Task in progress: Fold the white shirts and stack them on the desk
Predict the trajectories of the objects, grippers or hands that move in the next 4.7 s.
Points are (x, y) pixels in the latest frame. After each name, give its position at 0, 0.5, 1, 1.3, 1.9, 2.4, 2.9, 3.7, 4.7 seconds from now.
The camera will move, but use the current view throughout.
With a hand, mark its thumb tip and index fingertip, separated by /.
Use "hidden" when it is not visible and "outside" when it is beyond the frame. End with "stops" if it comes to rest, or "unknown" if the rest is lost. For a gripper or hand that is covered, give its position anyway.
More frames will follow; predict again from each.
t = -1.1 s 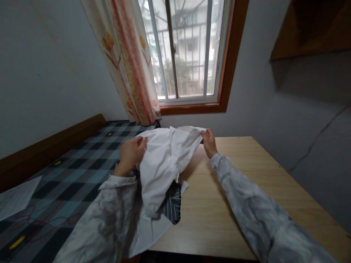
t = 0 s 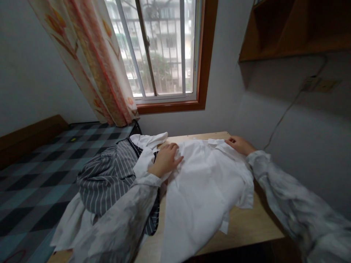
white button-up shirt: (202, 186) (204, 191) (207, 192) (200, 189) (200, 188) (201, 191) (199, 188) (201, 190) (201, 193)
left hand: (182, 157)/(180, 151) (188, 179)/(182, 170) (193, 153)/(190, 148) (189, 156)/(190, 154) (191, 151)/(188, 157) (194, 156)/(193, 155) (193, 152)/(193, 153) (195, 153)/(194, 153) (195, 154)/(194, 154)
right hand: (225, 143)/(227, 144) (218, 157)/(216, 152) (207, 152)/(202, 150) (205, 155)/(201, 154) (205, 146)/(204, 145) (200, 149)/(199, 148) (197, 150)/(197, 150) (195, 151)/(195, 150) (194, 150)/(195, 150)

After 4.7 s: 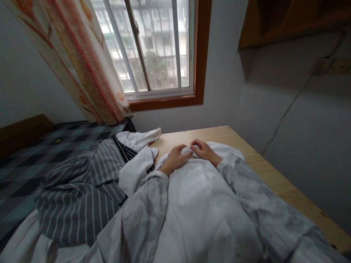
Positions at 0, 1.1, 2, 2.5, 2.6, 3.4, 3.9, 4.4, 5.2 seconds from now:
left hand: (192, 153)/(191, 152) (187, 148)/(187, 151) (187, 148)/(187, 150) (188, 148)/(187, 152) (188, 148)/(187, 153) (188, 152)/(188, 151) (187, 150)/(188, 149) (188, 148)/(188, 147) (187, 147)/(187, 145)

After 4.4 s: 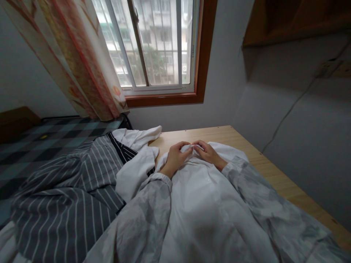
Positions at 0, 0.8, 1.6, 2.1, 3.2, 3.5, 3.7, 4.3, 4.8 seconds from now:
right hand: (193, 146)/(192, 147) (194, 148)/(195, 146) (193, 150)/(193, 147) (192, 150)/(192, 149) (194, 149)/(195, 148) (193, 149)/(197, 144) (195, 147)/(199, 146) (191, 148)/(192, 151) (191, 148)/(192, 150)

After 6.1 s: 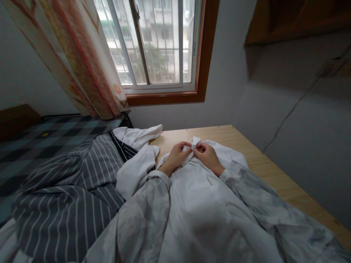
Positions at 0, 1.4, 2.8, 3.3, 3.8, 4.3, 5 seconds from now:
white button-up shirt: (203, 199) (203, 200) (204, 199) (204, 199) (204, 198) (203, 197) (199, 192)
left hand: (192, 149)/(193, 147) (191, 148)/(191, 148) (193, 153)/(195, 146) (193, 151)/(195, 147) (191, 148)/(193, 146) (192, 146)/(193, 144) (180, 136)/(177, 133)

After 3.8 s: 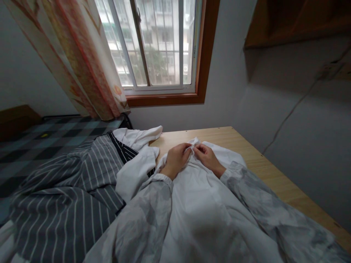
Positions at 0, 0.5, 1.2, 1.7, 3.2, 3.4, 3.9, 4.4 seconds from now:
white button-up shirt: (204, 200) (203, 199) (199, 194) (201, 196) (202, 199) stops
left hand: (191, 150)/(193, 147) (192, 148)/(193, 145) (180, 137)/(177, 134) (189, 150)/(185, 155) (197, 152)/(195, 151) stops

